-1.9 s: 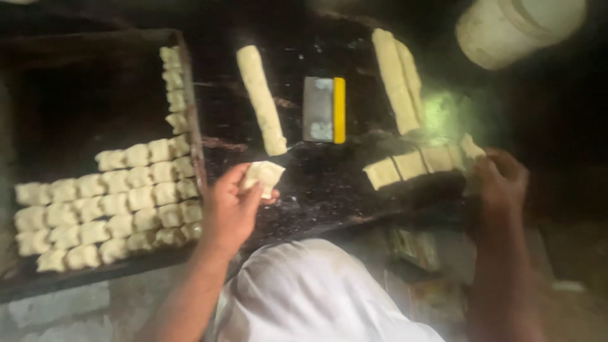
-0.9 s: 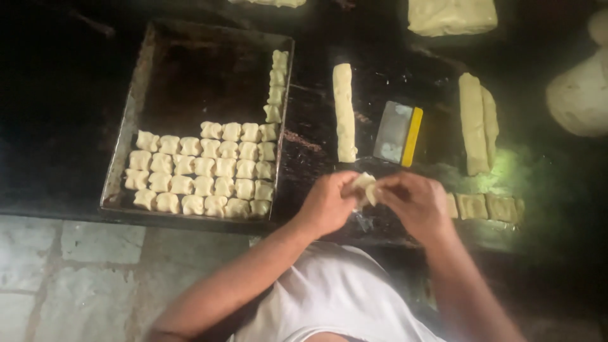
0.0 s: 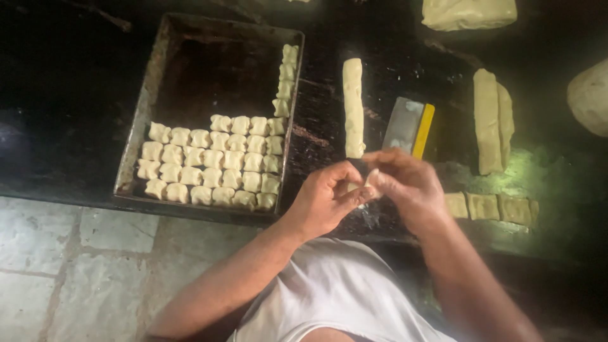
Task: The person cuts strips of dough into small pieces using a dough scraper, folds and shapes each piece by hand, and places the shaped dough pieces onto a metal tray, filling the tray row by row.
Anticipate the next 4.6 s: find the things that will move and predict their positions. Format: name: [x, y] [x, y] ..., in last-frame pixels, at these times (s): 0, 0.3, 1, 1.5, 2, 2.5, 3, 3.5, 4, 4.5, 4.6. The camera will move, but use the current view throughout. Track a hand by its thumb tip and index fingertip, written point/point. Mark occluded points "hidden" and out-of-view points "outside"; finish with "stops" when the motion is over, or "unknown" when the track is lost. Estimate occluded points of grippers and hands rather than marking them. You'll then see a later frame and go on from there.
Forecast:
small square dough piece: [369, 185] [372, 198] [339, 178] [342, 178] [341, 185] [314, 187] [206, 154] [134, 140] [164, 133] [199, 124] [199, 124]
small square dough piece: [456, 205] [456, 205] [456, 205] [456, 205] [456, 205] [456, 205] [456, 205] [456, 205] [456, 205] [413, 223] [392, 233]
left hand: [369, 194]/[367, 192] [375, 204]/[371, 173] [345, 172]/[349, 165] [345, 175]/[347, 158] [350, 189]/[356, 184] [262, 167]/[259, 140] [139, 172]/[130, 151] [169, 134]/[172, 123] [183, 118]/[190, 112] [358, 212]/[362, 186] [377, 225]/[383, 200]
right hand: [373, 179]/[369, 162] [374, 172]/[379, 165] [353, 215]/[358, 213] [370, 206]/[378, 172] [360, 178]/[354, 163] [345, 181]/[339, 164] [256, 156]/[261, 129] [238, 146]/[238, 140] [467, 186]/[462, 179] [430, 229]/[436, 220] [406, 230]/[404, 221]

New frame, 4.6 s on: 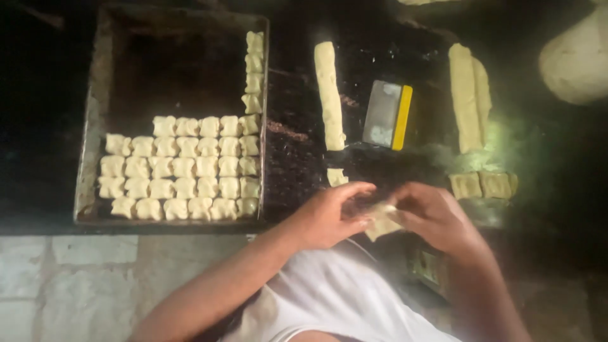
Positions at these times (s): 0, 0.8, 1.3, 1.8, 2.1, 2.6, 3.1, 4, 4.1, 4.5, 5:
small square dough piece: [383, 220] [360, 197] [355, 199] [355, 196] [355, 192] [365, 191] [349, 185] [341, 183] [334, 186] [306, 182] [175, 139]
left hand: [367, 216]/[371, 190] [372, 213]/[362, 196] [353, 194]/[355, 191] [353, 190]/[356, 186] [347, 188]/[352, 184] [352, 202]/[338, 206] [337, 192]/[324, 193] [336, 189]/[326, 174] [324, 182]/[306, 146] [203, 175]/[191, 152] [116, 189]/[96, 170]
right hand: [396, 216]/[393, 207] [383, 175]/[370, 169] [368, 190]/[370, 182] [359, 207]/[361, 187] [365, 209]/[367, 202] [383, 184]/[382, 176] [377, 188]/[372, 167] [351, 199]/[331, 167] [337, 186]/[333, 160] [304, 183]/[311, 160] [183, 152]/[189, 119]

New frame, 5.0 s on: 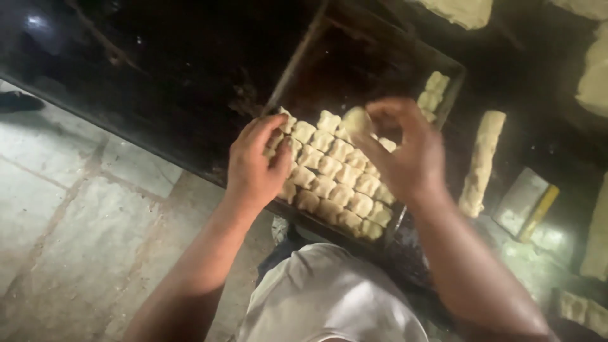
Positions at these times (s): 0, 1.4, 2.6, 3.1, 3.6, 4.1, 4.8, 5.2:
small square dough piece: [357, 123] [296, 98] stops
small square dough piece: [573, 308] [533, 290] [486, 244] [468, 227] [447, 221] [436, 198] [462, 223] [442, 226]
left hand: [285, 141]/[282, 117] [432, 210]/[447, 194] [473, 262]/[488, 227] [454, 227]/[462, 212] [434, 212]/[439, 198] [431, 196]/[431, 173] [454, 216]/[455, 202] [429, 216]/[433, 194]
right hand: [353, 136]/[374, 111] [536, 305]/[550, 297] [482, 249]/[490, 235] [471, 254]/[483, 252] [454, 256]/[448, 243] [443, 274]/[442, 256] [464, 253]/[471, 247] [444, 227]/[446, 210]

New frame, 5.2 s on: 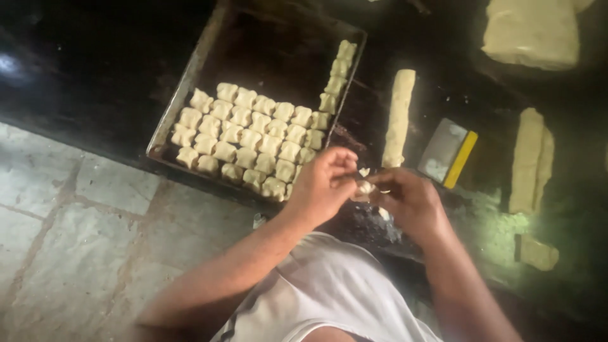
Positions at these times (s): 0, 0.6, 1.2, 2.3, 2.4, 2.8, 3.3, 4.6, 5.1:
small square dough piece: [364, 189] [338, 180] [191, 99] [192, 85] stops
small square dough piece: [536, 253] [536, 253] hidden [522, 247] [523, 249] [417, 221] [374, 209] [365, 205] [355, 201]
left hand: [353, 182]/[354, 161] [213, 156]/[210, 141] [154, 155]/[140, 134] [331, 173]/[340, 158] [350, 186]/[359, 172] [425, 244]/[427, 213] [370, 207]/[376, 197] [365, 217]/[355, 214] [353, 202]/[355, 191]
right hand: [373, 191]/[372, 175] [337, 176]/[335, 179] [190, 99]/[191, 81] [549, 247]/[549, 240] [533, 250]/[541, 240] [428, 231]/[425, 205] [369, 234]/[375, 226] [377, 199]/[381, 192] [366, 228]/[366, 228]

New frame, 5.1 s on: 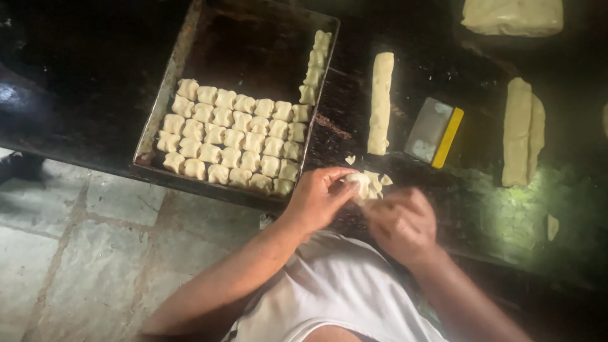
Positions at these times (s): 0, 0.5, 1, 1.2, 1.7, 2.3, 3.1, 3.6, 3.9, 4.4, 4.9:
long dough strip: [381, 104] [381, 104] [381, 104] [381, 104] [381, 104] [381, 104] [381, 104] [381, 104] [386, 93] [410, 189] [534, 213]
small square dough piece: [359, 184] [345, 193] [325, 150] [291, 78] [298, 96] [311, 83] stops
ragged dough scraps: [377, 185] [377, 185] [377, 185] [377, 185] [377, 185] [368, 179] [438, 122] [486, 82] stops
tiny dough offcut: [552, 227] [552, 227] [552, 227] [552, 227] [552, 227] [552, 227] [569, 216] [520, 101] stops
left hand: [357, 186]/[358, 175] [304, 158]/[297, 121] [243, 141]/[241, 121] [253, 128]/[247, 106] [301, 94]/[300, 86] [296, 117]/[297, 97] [330, 151]/[334, 135] [356, 162]/[354, 151] [370, 181]/[368, 166] [383, 160]/[396, 137] [470, 200]/[470, 189]
right hand: [371, 209]/[369, 209] [349, 185]/[350, 173] [325, 158]/[331, 122] [295, 91]/[298, 73] [379, 138]/[376, 126] [379, 183]/[371, 179] [572, 222]/[573, 211] [540, 104]/[548, 93] [392, 53]/[400, 27] [433, 203]/[436, 180] [597, 232]/outside

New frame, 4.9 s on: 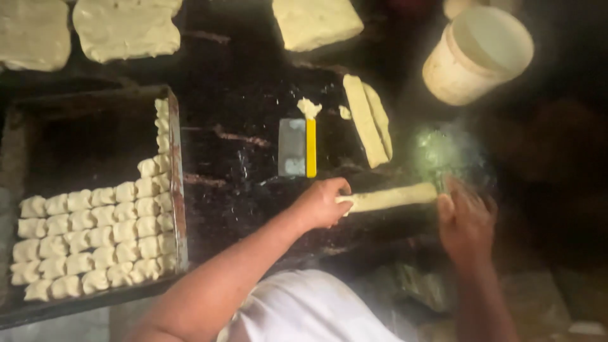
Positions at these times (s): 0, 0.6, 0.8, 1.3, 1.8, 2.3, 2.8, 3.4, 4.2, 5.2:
dough scraper with yellow handle: [297, 147] [297, 147] [297, 147] [297, 147] [297, 147] [325, 133] [339, 194] [383, 195] [431, 165] [265, 161]
long dough strip: [389, 199] [378, 200] [373, 198] [356, 200] [337, 209] [320, 214] [320, 214] hidden hidden hidden
small square dough piece: hidden hidden hidden hidden hidden hidden hidden [281, 229] [287, 227] [271, 203]
left hand: [349, 205]/[349, 194] [340, 208]/[338, 198] [333, 207]/[329, 198] [313, 214]/[308, 205] [277, 220]/[274, 211] [223, 236]/[217, 222] [243, 234]/[241, 219] [261, 224]/[262, 212] [278, 227]/[278, 210] [263, 215]/[269, 205]
right hand: [441, 193]/[447, 176] [380, 214]/[388, 189] [360, 223]/[362, 201] [324, 233]/[327, 208] [298, 251]/[290, 222] [319, 141]/[346, 109] [340, 187]/[353, 174] [394, 192]/[403, 187] [422, 155]/[429, 139] [318, 170]/[313, 163]

